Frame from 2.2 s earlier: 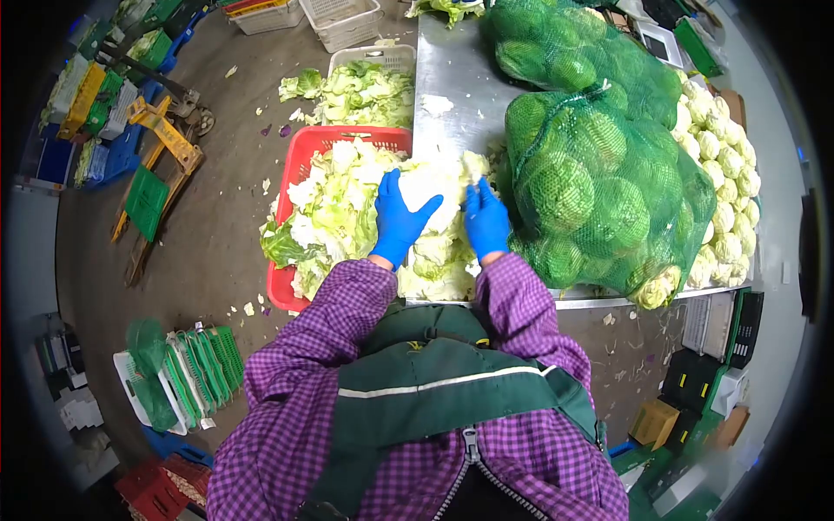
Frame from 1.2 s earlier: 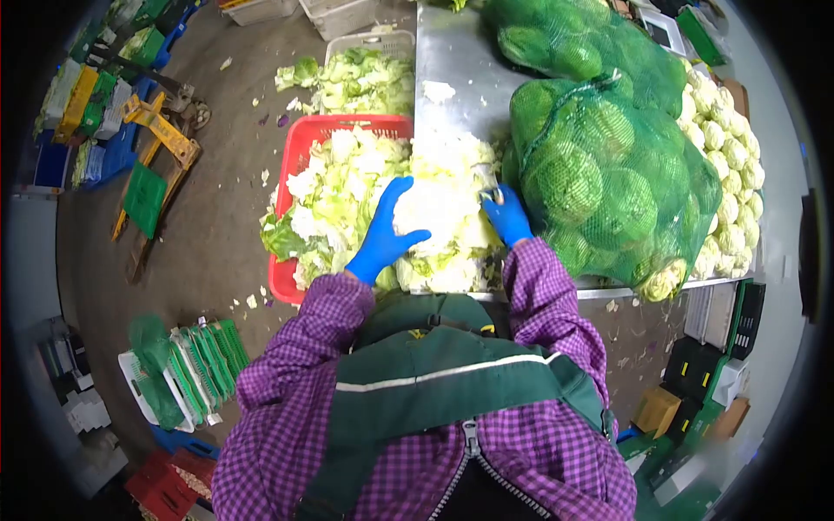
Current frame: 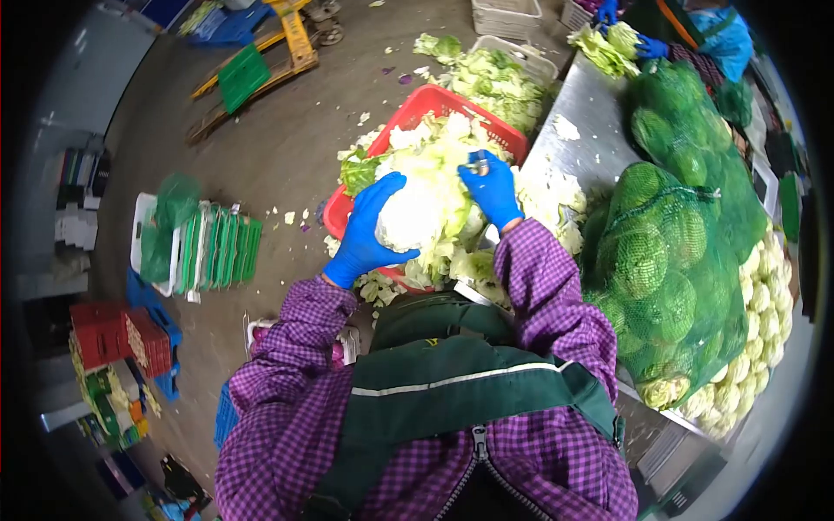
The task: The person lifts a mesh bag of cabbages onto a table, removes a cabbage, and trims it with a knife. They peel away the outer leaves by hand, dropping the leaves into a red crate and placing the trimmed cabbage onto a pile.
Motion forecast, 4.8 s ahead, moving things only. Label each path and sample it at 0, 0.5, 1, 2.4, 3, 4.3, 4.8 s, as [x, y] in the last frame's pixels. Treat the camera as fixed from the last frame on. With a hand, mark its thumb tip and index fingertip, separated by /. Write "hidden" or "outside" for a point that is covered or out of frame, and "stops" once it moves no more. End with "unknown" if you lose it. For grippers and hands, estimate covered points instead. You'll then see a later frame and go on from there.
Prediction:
pale peeled cabbage: [410, 216] [364, 208] [385, 210] [418, 192] [404, 183] [426, 222] [433, 213]
curved knife with wooden handle: [480, 165] [422, 201] [452, 187] [522, 157] [527, 159] [501, 204] [502, 189]
left hand: [418, 250]/[398, 181] [376, 221]/[335, 185] [381, 215]/[361, 190] [385, 186]/[408, 167] [370, 180]/[401, 158] [389, 208]/[404, 187] [387, 202]/[414, 193]
right hand: [460, 173]/[466, 164] [398, 219]/[413, 186] [442, 198]/[449, 179] [495, 177]/[502, 163] [496, 182]/[504, 169] [483, 215]/[476, 184] [484, 213]/[483, 187]

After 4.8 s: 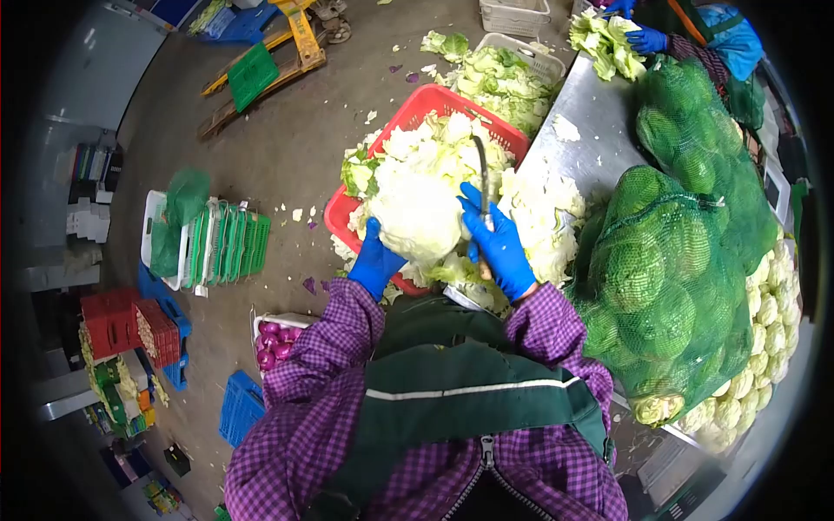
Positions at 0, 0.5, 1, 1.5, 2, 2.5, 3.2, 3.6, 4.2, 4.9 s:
pale peeled cabbage: [418, 218] [441, 217] [494, 237] [521, 246] [516, 241] [414, 223] [417, 294] [411, 285] [426, 218] [426, 175]
curved knife with wooden handle: [485, 195] [524, 186] [566, 229] [522, 262] [536, 269] [485, 226] [478, 211] [476, 220] [498, 210] [486, 225]
left hand: [370, 208]/[402, 197] [442, 249]/[428, 181] [497, 270]/[499, 205] [514, 271]/[518, 214] [510, 269]/[510, 212] [364, 210]/[404, 195] [401, 276]/[435, 252] [389, 240]/[420, 245] [390, 212]/[435, 196] [379, 179]/[425, 161]
right hand: [463, 220]/[467, 192] [492, 213]/[496, 208] [544, 226]/[566, 201] [522, 291]/[527, 283] [531, 273]/[539, 271] [480, 230]/[484, 214] [456, 222]/[452, 213] [459, 249]/[446, 234] [464, 235]/[471, 215] [437, 232]/[478, 190]

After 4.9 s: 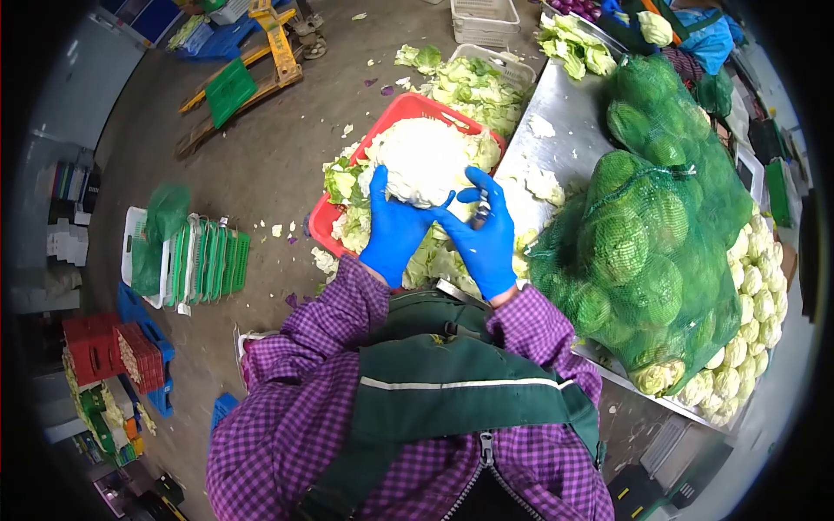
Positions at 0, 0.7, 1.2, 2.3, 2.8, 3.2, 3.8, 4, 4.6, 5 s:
pale peeled cabbage: [421, 164] [432, 206] [437, 218] [427, 219] [426, 180] [439, 181] [421, 168] [417, 165] [463, 191] [465, 222]
curved knife with wooden handle: [482, 204] [463, 177] [542, 168] [499, 197] [491, 211] [492, 199] [490, 235] [512, 215] [489, 252] [542, 235]
left hand: [378, 167]/[418, 153] [400, 178]/[444, 186] [393, 188]/[442, 195] [398, 213]/[428, 179] [386, 188]/[415, 169] [402, 187]/[419, 173] [378, 168]/[421, 165] [375, 166]/[416, 160] [457, 243]/[423, 134] [427, 234]/[454, 198]
right hand: [437, 214]/[472, 173] [462, 216]/[462, 160] [522, 193]/[522, 175] [474, 229]/[475, 220] [466, 232]/[475, 194] [453, 220]/[478, 183] [467, 259]/[472, 247] [478, 227]/[484, 202] [503, 206]/[483, 200] [512, 231]/[512, 217]

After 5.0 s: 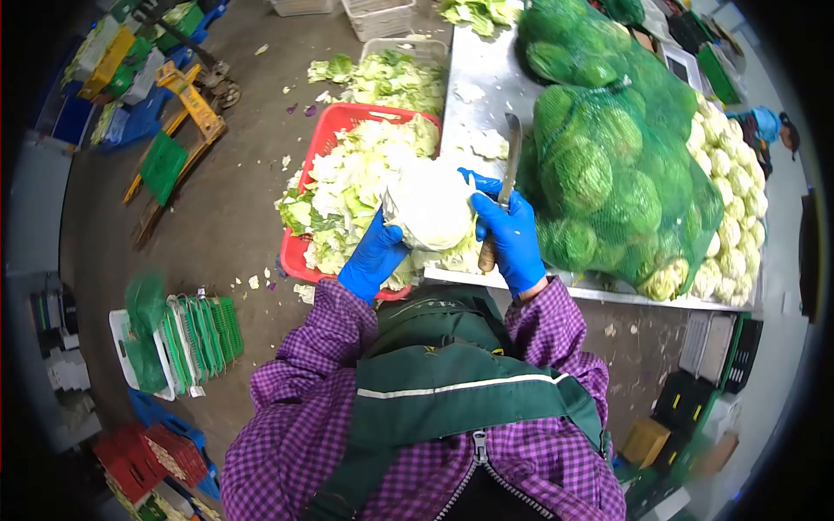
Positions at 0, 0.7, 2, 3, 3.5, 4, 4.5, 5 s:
pale peeled cabbage: [429, 204] [648, 294] hidden hidden hidden hidden hidden hidden
curved knife with wooden handle: [506, 189] [658, 320] [720, 272] [670, 317] [675, 297] [680, 274] [661, 284] [656, 282]
green mesh bag of cabbages: [615, 189] [615, 189] [615, 189] [605, 199] [627, 176] [624, 166] stops
left hand: [397, 228]/[409, 186] [660, 342]/[652, 267] [639, 245]/[641, 218] [572, 226]/[561, 186] [612, 214]/[596, 186] [550, 247]/[555, 209] [483, 212]/[467, 179] [496, 250]/[484, 233]
right hand: [476, 195]/[471, 183] [645, 336]/[644, 301] [714, 268]/[717, 260] [648, 306]/[645, 297] [685, 260]/[687, 256] [678, 266]/[673, 263] [654, 283]/[654, 277] [650, 282]/[649, 275]

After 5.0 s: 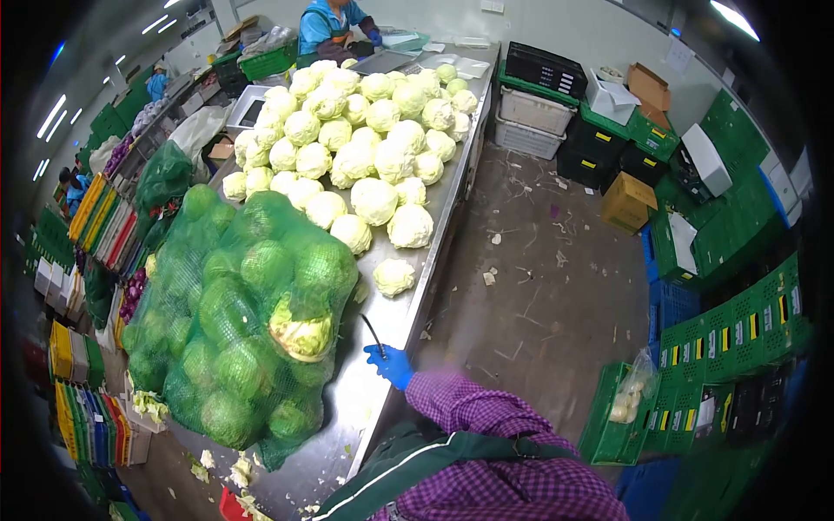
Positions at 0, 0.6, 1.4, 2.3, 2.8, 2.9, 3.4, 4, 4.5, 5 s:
curved knife with wooden handle: [375, 339] [372, 342] [284, 318] [281, 372] [302, 412] [285, 439] [273, 465] [295, 490] [278, 464] [266, 469]
green mesh bag of cabbages: [267, 326] [267, 326] [267, 326] [267, 326] [267, 344] [260, 346] [254, 366] [233, 402] [232, 411] [241, 403]
left hand: [316, 499]/[303, 501] [329, 499]/[325, 504] outside [238, 482]/[218, 477] [204, 406]/[199, 389] [205, 408]/[199, 392] [207, 406]/[201, 389] [255, 462]/[230, 452] [234, 459]/[229, 455] [241, 464]/[238, 460]
right hand: [370, 356]/[366, 350] [368, 358]/[365, 353] [272, 317]/[274, 309] [286, 389]/[278, 366] [295, 417]/[291, 411] [277, 442]/[278, 441] [279, 477]/[270, 454] [309, 505]/[295, 487] [287, 479]/[278, 454] [257, 454]/[251, 435]

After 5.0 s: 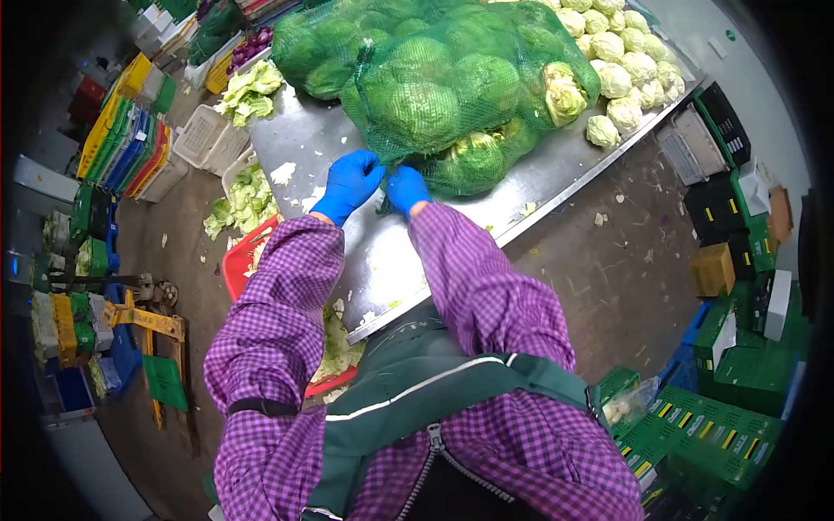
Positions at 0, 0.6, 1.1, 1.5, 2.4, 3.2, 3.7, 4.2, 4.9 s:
curved knife with wooden handle: [412, 189] [377, 192] [560, 184] [558, 146] [543, 173] [559, 163] [559, 115] [468, 168] [358, 241]
green mesh bag of cabbages: [463, 102] [468, 98] [489, 87] [485, 82] [497, 89] [490, 89] [481, 82] [462, 101] [462, 101]
left hand: [381, 168]/[376, 164] [355, 116]/[352, 122] [478, 130]/[485, 90] [503, 107]/[511, 100] [479, 112]/[505, 85] [512, 76]/[516, 67] [508, 57]/[507, 51] unknown
right hand: [391, 179]/[397, 157] [380, 215]/[374, 201] [560, 204]/[561, 182] [559, 165]/[559, 144] [547, 185]/[536, 189] [569, 155]/[550, 148] [569, 104]/[548, 86] unknown

